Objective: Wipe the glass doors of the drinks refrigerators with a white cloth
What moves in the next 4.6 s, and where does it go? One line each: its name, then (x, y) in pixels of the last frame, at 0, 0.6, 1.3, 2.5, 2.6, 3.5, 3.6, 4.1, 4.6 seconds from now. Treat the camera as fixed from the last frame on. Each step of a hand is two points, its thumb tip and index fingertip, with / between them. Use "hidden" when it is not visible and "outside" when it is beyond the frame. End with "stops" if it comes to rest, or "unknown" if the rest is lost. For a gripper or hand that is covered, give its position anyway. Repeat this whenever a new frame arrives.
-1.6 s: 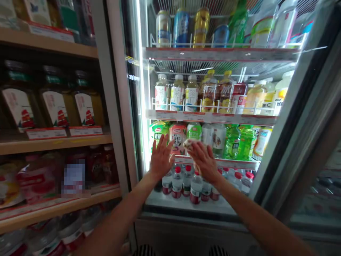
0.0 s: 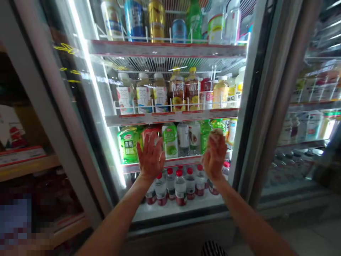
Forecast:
crumpled white cloth: (216, 137) (193, 137) (226, 129) (180, 144) (182, 145) (125, 140) (148, 138) (168, 142) (155, 136)
right hand: (209, 152)/(212, 139) (194, 152)/(191, 141) (215, 143)/(220, 130) (184, 153)/(187, 138) (196, 143)/(202, 128) (201, 139)/(202, 126) stops

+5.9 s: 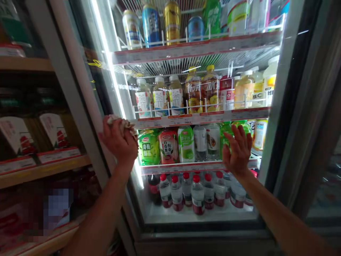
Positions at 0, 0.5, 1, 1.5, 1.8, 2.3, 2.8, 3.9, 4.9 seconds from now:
crumpled white cloth: (125, 127) (134, 123) (153, 121) (169, 126) (154, 119) (159, 115) (188, 105) hidden (207, 101)
left hand: (133, 131)/(128, 120) (141, 128)/(135, 116) (157, 129)/(154, 117) (171, 135)/(172, 123) (159, 128)/(158, 115) (166, 125)/(167, 111) (193, 118)/(195, 106) (280, 145)/(286, 141) (203, 105)/(208, 95)
right hand: (224, 146)/(223, 133) (224, 146)/(222, 134) (224, 145)/(222, 134) (224, 146)/(222, 134) (225, 146)/(223, 134) (224, 146)/(223, 135) (236, 146)/(238, 132) (302, 146)/(317, 125) (232, 89)/(237, 62)

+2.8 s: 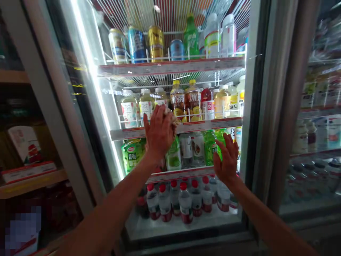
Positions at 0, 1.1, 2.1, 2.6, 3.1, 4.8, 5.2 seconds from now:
crumpled white cloth: (169, 118) hidden (186, 114) (141, 107) (120, 96) hidden (226, 49)
left hand: (174, 130)/(176, 119) (250, 151)/(255, 147) (182, 118)/(187, 110) (143, 117)/(146, 105) (127, 109)/(128, 94) (115, 104)/(97, 81) (115, 106)/(100, 85)
right hand: (215, 154)/(214, 141) (264, 152)/(271, 135) (206, 104)/(207, 84) (184, 106)/(182, 86) (186, 107)/(183, 87) unknown

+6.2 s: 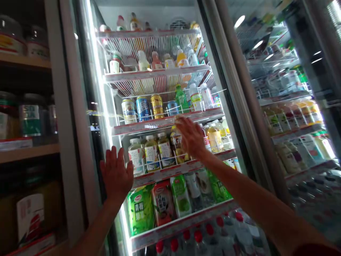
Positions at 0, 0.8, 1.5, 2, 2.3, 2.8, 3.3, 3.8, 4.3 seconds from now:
crumpled white cloth: (180, 122) (155, 125) (152, 120) (123, 118) (113, 164) (148, 138) (193, 110) (202, 109) (217, 113)
left hand: (131, 161)/(122, 148) (133, 162)/(122, 148) (128, 163)/(117, 150) (105, 167)/(93, 153) (105, 167)/(94, 153) (128, 156)/(117, 143) (138, 153)/(126, 140) unknown
right hand: (181, 137)/(175, 124) (163, 140)/(155, 127) (156, 137)/(146, 125) (129, 136)/(117, 128) (119, 169)/(103, 168) (162, 147)/(150, 141) (191, 130)/(184, 119) (200, 126)/(195, 114) (215, 126)/(211, 115)

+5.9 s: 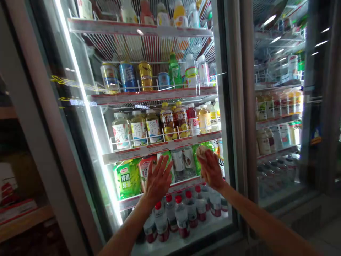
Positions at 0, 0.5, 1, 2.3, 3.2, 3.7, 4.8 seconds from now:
crumpled white cloth: (202, 152) (168, 177) (147, 193) (96, 188) (156, 121) (179, 121) (153, 104)
left hand: (170, 173)/(173, 162) (157, 183)/(159, 170) (131, 200)/(127, 188) (95, 208)/(80, 195) (121, 141)/(110, 125) (121, 135)/(107, 119) (121, 137)/(108, 121)
right hand: (204, 164)/(198, 155) (178, 184)/(166, 180) (158, 201)/(146, 198) (111, 192)/(91, 189) (164, 138)/(152, 127) (185, 138)/(178, 126) (161, 121)/(148, 107)

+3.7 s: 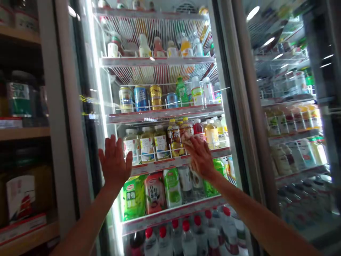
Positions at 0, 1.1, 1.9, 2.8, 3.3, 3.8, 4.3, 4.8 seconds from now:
crumpled white cloth: (186, 139) (162, 123) (208, 105) (153, 106) (178, 96) (203, 100) (197, 111) (181, 124)
left hand: (131, 152)/(121, 137) (131, 154)/(122, 139) (123, 139)/(112, 126) (122, 140)/(112, 127) (122, 141)/(112, 128) (122, 142)/(113, 129) (129, 150)/(120, 137) (128, 151)/(120, 137)
right hand: (193, 155)/(185, 143) (168, 138)/(158, 126) (205, 120)/(203, 106) (158, 124)/(150, 112) (177, 113)/(174, 97) (197, 114)/(197, 100) (196, 126)/(193, 113) (186, 140)/(179, 128)

